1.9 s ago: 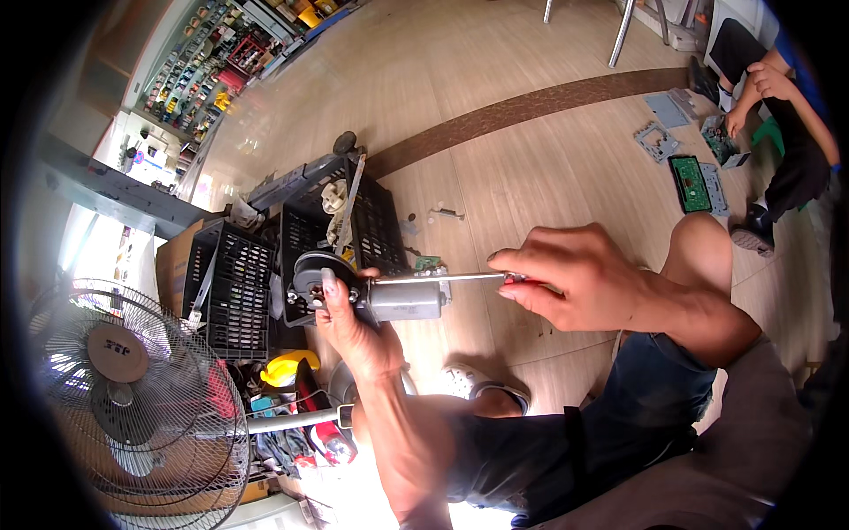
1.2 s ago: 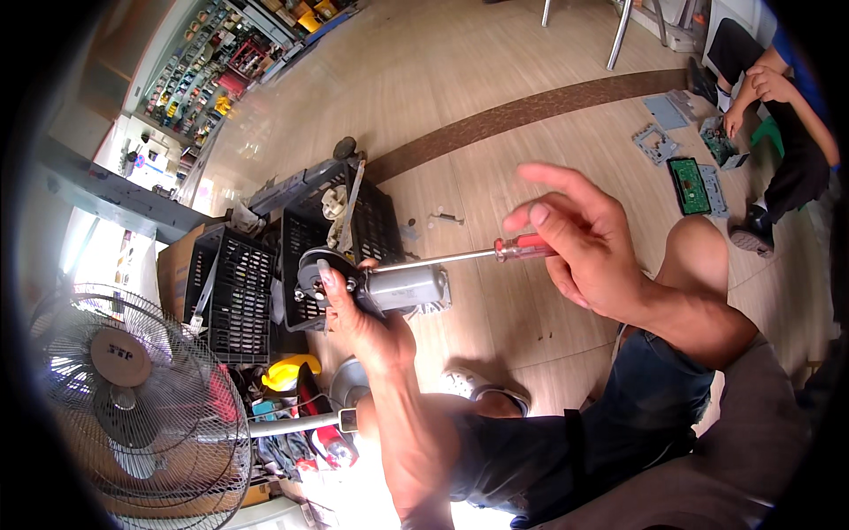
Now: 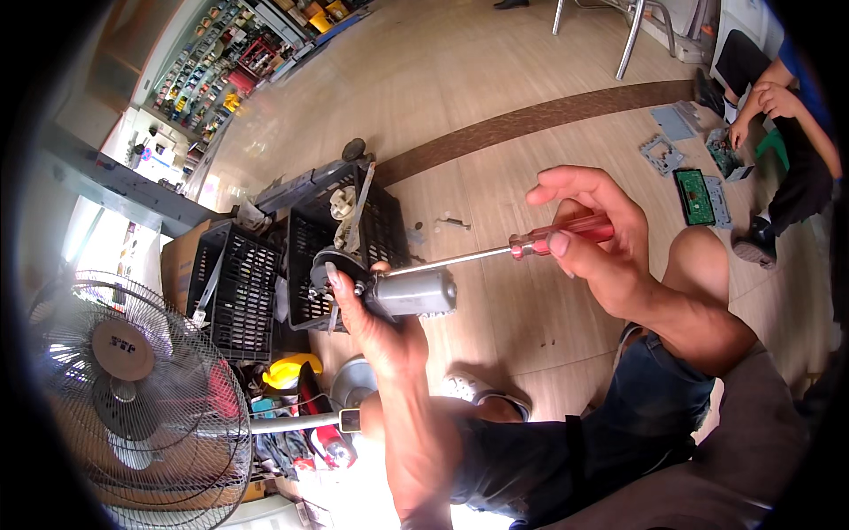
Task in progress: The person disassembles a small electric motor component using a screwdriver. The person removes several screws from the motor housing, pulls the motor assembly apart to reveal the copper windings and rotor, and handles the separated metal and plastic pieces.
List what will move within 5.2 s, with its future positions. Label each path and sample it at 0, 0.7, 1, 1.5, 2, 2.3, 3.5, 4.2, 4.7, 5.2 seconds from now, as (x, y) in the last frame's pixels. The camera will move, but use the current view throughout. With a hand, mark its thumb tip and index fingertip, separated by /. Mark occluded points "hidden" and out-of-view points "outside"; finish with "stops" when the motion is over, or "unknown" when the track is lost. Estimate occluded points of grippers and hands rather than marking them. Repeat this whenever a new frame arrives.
red-handled screwdriver: (504, 249) (511, 239) (517, 233) (594, 194) hidden hidden (604, 367) (608, 349) hidden hidden
black motor gearbox with rotor: (342, 277) (348, 276) (356, 273) (369, 272) (426, 265) (433, 264) (341, 312) (362, 277) (449, 260) (478, 261)
silver motor casing: (415, 291) (421, 292) (427, 291) (449, 294) (502, 301) (502, 304) (390, 323) (428, 298) (500, 280) (514, 288)
left hand: (325, 280)/(344, 259) (330, 279)/(353, 262) (336, 275)/(362, 258) (358, 275)/(379, 256) (435, 260)/(435, 252) (439, 258)/(439, 251) (314, 299)/(331, 288) (350, 262)/(368, 254) (435, 239)/(459, 251) (484, 244)/(485, 249)
right hand: (558, 207)/(540, 171) (563, 212)/(552, 169) (572, 206)/(561, 160) (615, 111)/(599, 101) (484, 269)/(500, 272) (484, 276)/(489, 268) (566, 338)/(569, 341) (594, 309)/(602, 306) (512, 304)/(492, 248) (534, 299)/(532, 278)

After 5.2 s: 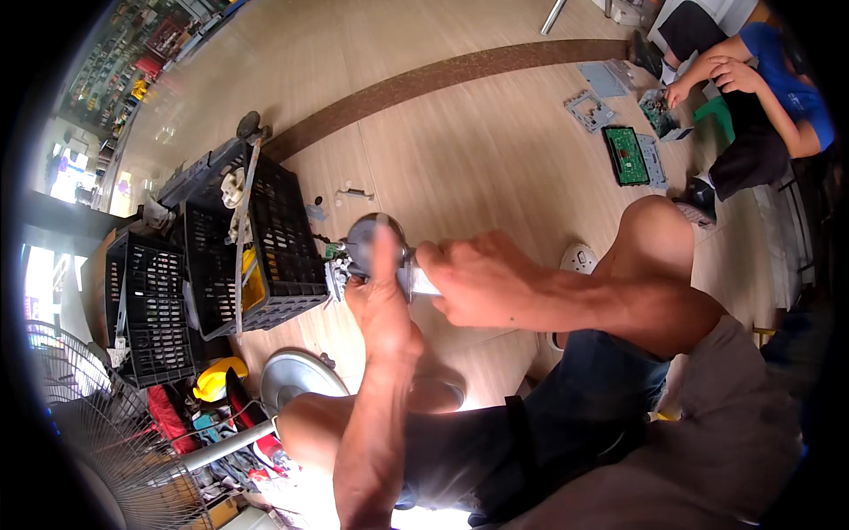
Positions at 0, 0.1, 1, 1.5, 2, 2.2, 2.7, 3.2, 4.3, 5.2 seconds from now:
black motor gearbox with rotor: (378, 252) (370, 249) (364, 230) (362, 229) (360, 225) (363, 227) (359, 223) (353, 225) (360, 251) (358, 251)
silver motor casing: (426, 280) (423, 277) (422, 263) (421, 261) (423, 256) (423, 259) (419, 254) (424, 258) (417, 277) (411, 276)
left hand: (382, 231)/(386, 234) (373, 226)/(380, 230) (370, 205)/(375, 211) (364, 202)/(368, 208) (367, 199)/(370, 202) (370, 199)/(374, 205) (364, 197)/(366, 200) (359, 196)/(363, 201) (301, 208)/(350, 214) (364, 200)/(359, 216)
right hand: (451, 288)/(447, 265) (450, 284)/(445, 261) (452, 266)/(446, 242) (449, 269)/(447, 245) (456, 261)/(449, 235) (458, 267)/(450, 240) (452, 261)/(446, 236) (457, 265)/(453, 240) (453, 279)/(452, 267) (447, 280)/(442, 261)

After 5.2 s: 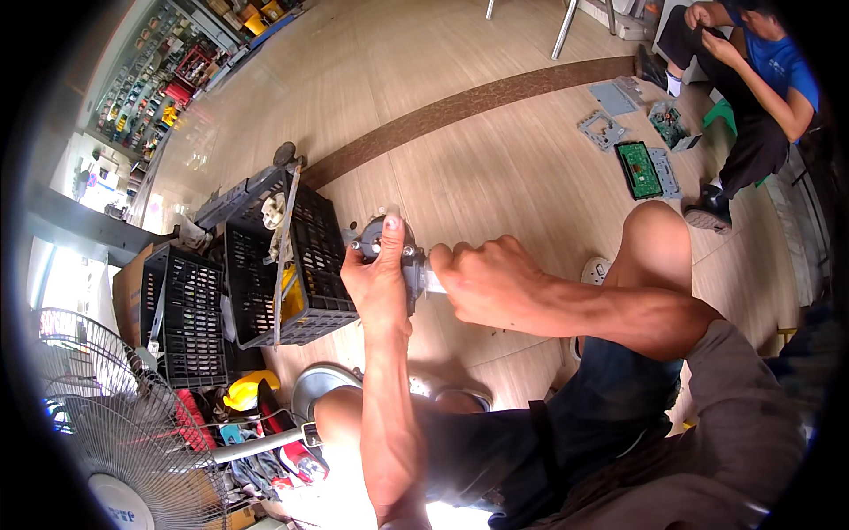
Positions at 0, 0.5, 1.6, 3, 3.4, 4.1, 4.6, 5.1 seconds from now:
black motor gearbox with rotor: (391, 257) (391, 257) (393, 259) (398, 250) (398, 272) (368, 277) (365, 319) (352, 328)
silver motor casing: (436, 280) (442, 283) (447, 289) (436, 280) (437, 292) (481, 291) (514, 295) (498, 271)
left hand: (396, 213)/(392, 229) (390, 210)/(388, 223) (397, 220)/(395, 229) (407, 219)/(384, 224) (401, 239)/(391, 240) (358, 246)/(336, 246) (335, 271)/(338, 266) (302, 279)/(323, 270)
right hand: (468, 283)/(464, 267) (476, 287)/(473, 274) (467, 297)/(470, 274) (464, 294)/(461, 271) (466, 302)/(462, 280) (507, 306)/(502, 282) (509, 310)/(520, 285) (499, 283)/(497, 266)

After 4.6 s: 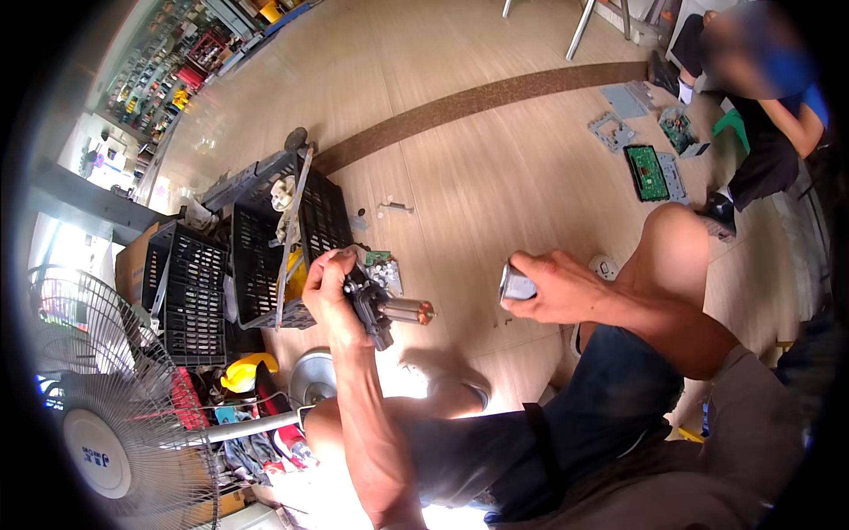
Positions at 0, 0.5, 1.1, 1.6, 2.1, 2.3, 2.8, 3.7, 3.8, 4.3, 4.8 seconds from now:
black motor gearbox with rotor: (369, 299) (356, 305) (348, 320) (364, 302) (376, 271) (382, 256) (384, 257) (365, 261) (368, 263) (365, 265) (342, 268)
silver motor casing: (517, 285) (502, 263) (527, 277) (528, 275) (502, 288) hidden hidden hidden hidden hidden hidden
left hand: (342, 249)/(344, 246) (309, 254)/(330, 246) (302, 273)/(317, 261) (328, 256)/(343, 245) (328, 230)/(350, 220) (339, 216)/(365, 213) (327, 217)/(351, 226) (301, 231)/(324, 222) (304, 234)/(323, 225) (311, 228)/(332, 223) (284, 232)/(307, 247)
right hand: (513, 298)/(524, 273) (503, 275)/(501, 257) (526, 286)/(530, 273) (531, 280)/(531, 270) (443, 193)/(438, 162) (450, 337)/(412, 264) (430, 300)/(410, 260) (407, 312)/(447, 284) (406, 314)/(448, 292) (408, 327)/(448, 288) (421, 286)/(405, 259)

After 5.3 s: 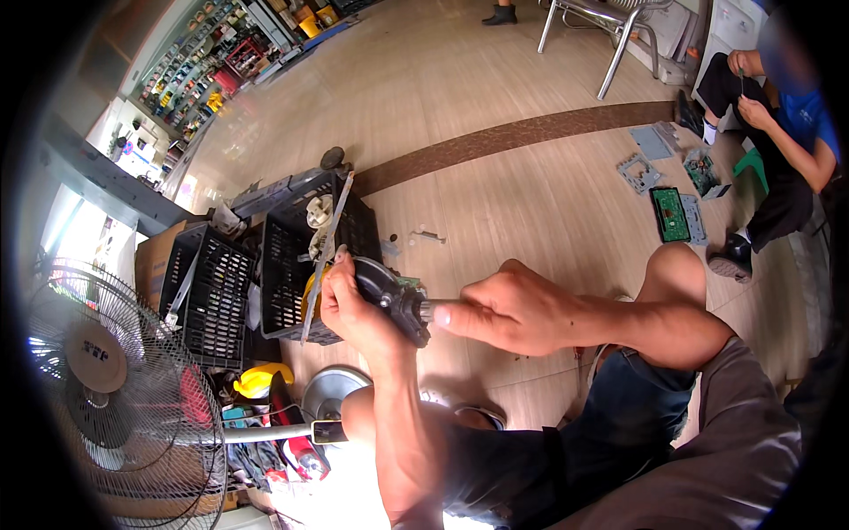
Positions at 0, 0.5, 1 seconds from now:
right hand: (438, 321)/(492, 326) (443, 327)/(449, 295) (447, 314)/(483, 312)

